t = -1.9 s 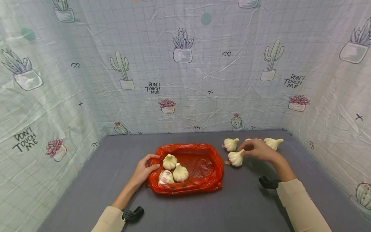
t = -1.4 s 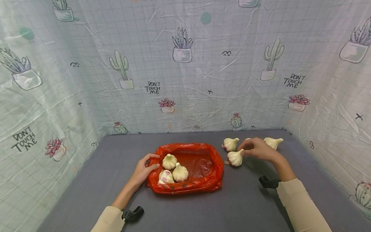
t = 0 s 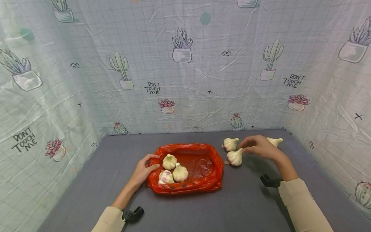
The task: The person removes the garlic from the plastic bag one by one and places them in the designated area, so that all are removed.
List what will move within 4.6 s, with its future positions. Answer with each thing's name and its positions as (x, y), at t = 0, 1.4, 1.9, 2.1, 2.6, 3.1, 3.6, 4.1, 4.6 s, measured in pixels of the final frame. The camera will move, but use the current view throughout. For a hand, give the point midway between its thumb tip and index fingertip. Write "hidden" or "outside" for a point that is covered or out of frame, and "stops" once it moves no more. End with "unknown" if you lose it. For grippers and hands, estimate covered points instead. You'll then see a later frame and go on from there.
right hand: (241, 149) (233, 146) (218, 146) (210, 145) (191, 149) (178, 158) (175, 167) stops

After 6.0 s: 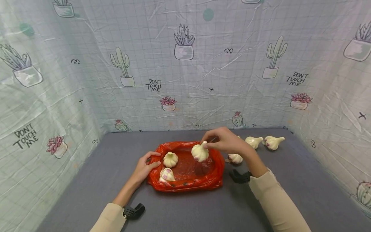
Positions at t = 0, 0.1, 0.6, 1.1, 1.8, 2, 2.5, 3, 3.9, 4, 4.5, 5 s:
white garlic bulb: (200, 152) (202, 152) (209, 152) (216, 150) (229, 145) (234, 144) (245, 142) (253, 143) (256, 150) (256, 151) (256, 154) (255, 155)
right hand: (201, 148) (203, 147) (211, 146) (220, 145) (234, 139) (239, 138) (251, 135) (260, 137) (262, 144) (262, 145) (260, 148) (260, 149)

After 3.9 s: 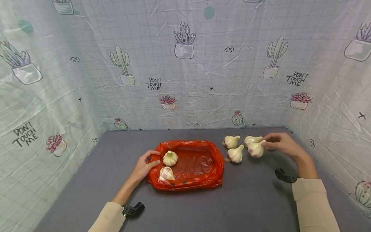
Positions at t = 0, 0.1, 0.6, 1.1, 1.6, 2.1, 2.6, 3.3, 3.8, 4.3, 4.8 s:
right hand: (262, 143) (262, 144) (260, 148) (260, 149) (260, 147) (258, 142) (249, 138) (232, 138) (207, 144) (186, 143) (176, 144)

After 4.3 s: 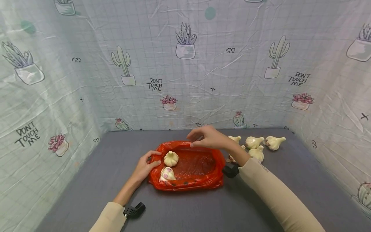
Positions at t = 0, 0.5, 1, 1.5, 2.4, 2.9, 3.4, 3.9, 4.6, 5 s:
white garlic bulb: (171, 159) (171, 159) (171, 159) (171, 159) (171, 159) (174, 154) (183, 152) (196, 152) (218, 151) (231, 152)
right hand: (187, 143) (177, 144) (170, 151) (168, 154) (168, 153) (172, 148) (183, 146) (196, 147) (220, 146) (234, 145)

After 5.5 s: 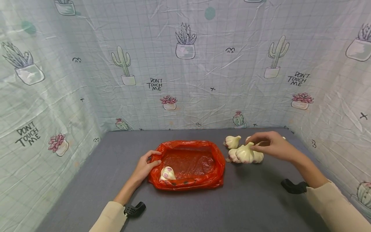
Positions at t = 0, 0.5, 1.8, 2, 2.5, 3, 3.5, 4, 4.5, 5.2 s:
white garlic bulb: (245, 154) (256, 156) (274, 153) stops
right hand: (247, 147) (258, 148) (277, 145) (278, 145) (276, 146) (275, 147) (275, 148) (275, 148) (275, 146) (261, 138)

